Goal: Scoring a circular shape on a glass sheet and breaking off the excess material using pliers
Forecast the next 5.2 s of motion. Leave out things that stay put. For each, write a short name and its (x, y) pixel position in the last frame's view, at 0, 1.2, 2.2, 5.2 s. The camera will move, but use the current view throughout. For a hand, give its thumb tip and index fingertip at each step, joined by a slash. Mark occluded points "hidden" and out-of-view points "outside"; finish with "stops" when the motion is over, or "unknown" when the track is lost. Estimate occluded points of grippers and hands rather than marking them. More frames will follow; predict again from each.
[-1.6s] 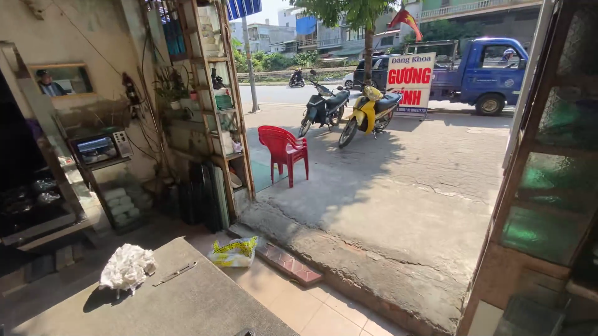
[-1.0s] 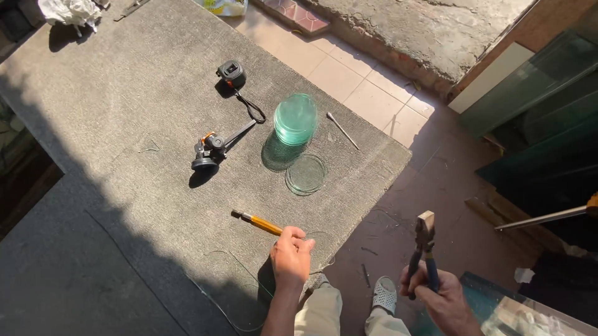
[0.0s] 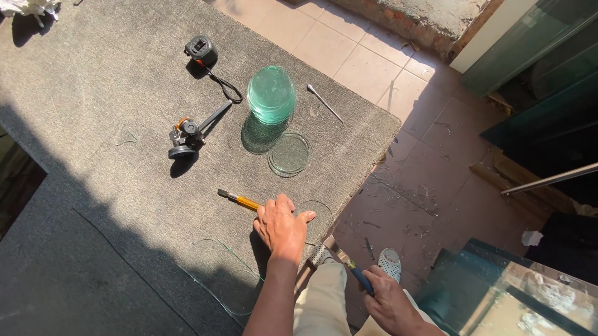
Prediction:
blue-handled pliers: (353, 268) (347, 272) (343, 274) hidden
left hand: (313, 213)/(292, 211) (310, 213)/(289, 214) (312, 213)/(289, 211) (278, 110)/(273, 115)
right hand: (364, 292)/(358, 292) (358, 287)/(352, 287) (350, 294)/(344, 290) unknown

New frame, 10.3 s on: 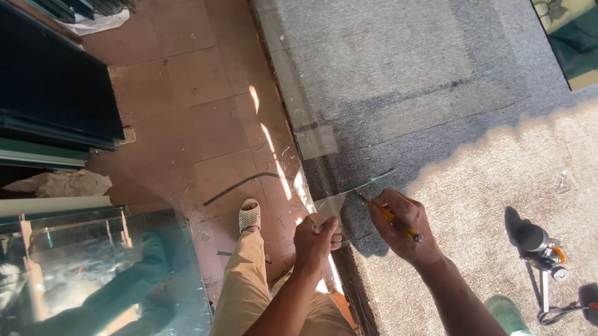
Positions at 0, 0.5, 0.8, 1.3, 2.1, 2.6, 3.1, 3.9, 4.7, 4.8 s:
yellow-handled glass cutter: (388, 217) (386, 220) (401, 230) (383, 241) (449, 229) stops
clear glass piece scored with a circle: (335, 215) (332, 215) (327, 214) (321, 228) (310, 227) (432, 262) (426, 288) (412, 312) stops
clear glass piece scored with a circle: (377, 194) (374, 194) (372, 194) (368, 207) (390, 207) stops
left hand: (336, 218)/(332, 221) (333, 217)/(331, 219) (333, 219)/(322, 229) (324, 227)/(324, 228) (301, 231)/(299, 230) (400, 252)/(400, 245) (404, 267)/(406, 257) (391, 286)/(410, 263) (387, 283)/(409, 260) (388, 284)/(409, 262)
right hand: (371, 205)/(384, 218) (372, 214)/(374, 222) (391, 223)/(376, 206) (401, 236)/(386, 202) (448, 261)/(479, 254) outside outside (307, 324)/(318, 300) (314, 312)/(310, 305) (311, 318)/(309, 309)

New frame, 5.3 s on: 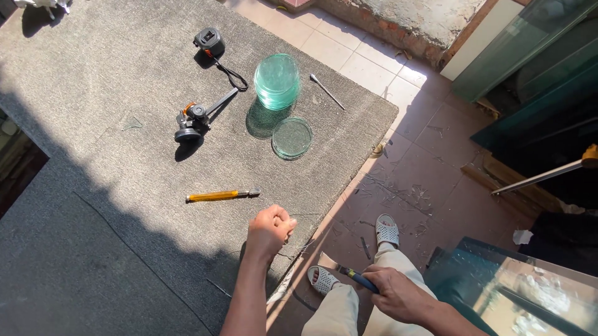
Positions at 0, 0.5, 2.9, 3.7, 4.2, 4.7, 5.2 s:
yellow-handled glass cutter: (221, 196) (221, 196) (221, 196) (221, 196) (221, 196) (221, 200) (275, 234)
blue-handled pliers: (355, 275) (360, 250) (375, 252) (330, 222) (228, 173) stops
clear glass piece scored with a circle: (297, 233) (298, 225) (292, 138) stops
clear glass piece scored with a circle: (225, 272) (225, 272) (240, 280) (236, 276) (224, 293) (227, 295) (229, 280)
left hand: (294, 221)/(289, 227) (300, 219)/(273, 196) (241, 284)/(216, 289) (255, 270)/(217, 252) (230, 306)/(229, 312) (236, 300)/(235, 302) (237, 280)/(213, 302)
right hand: (377, 294)/(367, 296) (381, 268)/(371, 270) (390, 277)/(389, 269) (352, 231)/(335, 224) (245, 185)/(241, 171) (231, 212)/(238, 202) (257, 253)/(253, 250)

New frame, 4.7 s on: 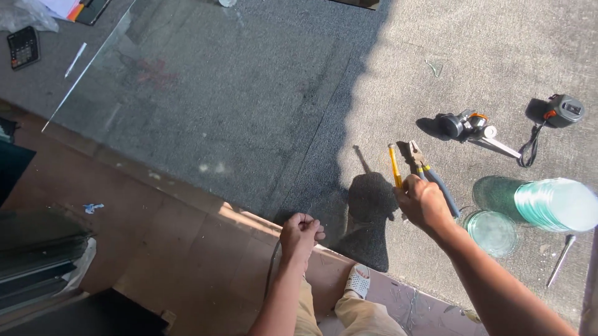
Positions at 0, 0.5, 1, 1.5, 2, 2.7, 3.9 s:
yellow-handled glass cutter: (397, 177) (406, 252) (378, 228) (359, 233) (354, 232) (387, 268) outside
clear glass piece scored with a circle: (324, 215) (330, 208) (328, 209) (328, 208) (327, 208) (326, 209) (374, 331)
left hand: (318, 221)/(317, 221) (327, 213)/(303, 197) (326, 211)/(304, 202) (326, 212)/(304, 203) (326, 212)/(304, 203) (327, 213)/(319, 206) (383, 325)/(379, 325)
right hand: (393, 192)/(403, 194) (386, 241)/(383, 234) (363, 217)/(363, 234) (352, 229)/(354, 234) (349, 225)/(356, 234) (368, 266)/(369, 259) outside

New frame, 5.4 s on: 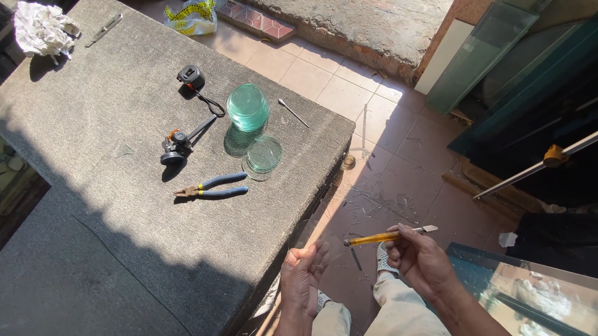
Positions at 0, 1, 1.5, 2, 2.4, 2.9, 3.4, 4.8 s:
yellow-handled glass cutter: (389, 236) (348, 250) (255, 243) (182, 237) stops
blue-handled pliers: (210, 188) (210, 188) (209, 196) (208, 205) (327, 298) (294, 304) (292, 303) (356, 219)
clear glass piece scored with a circle: (324, 250) (276, 274) (267, 272) (258, 271) (251, 271) (253, 266) (252, 266) (258, 262)
left hand: (314, 247)/(307, 254) (267, 278)/(265, 276) unknown
right hand: (402, 226)/(387, 231) (342, 233)/(336, 250) unknown

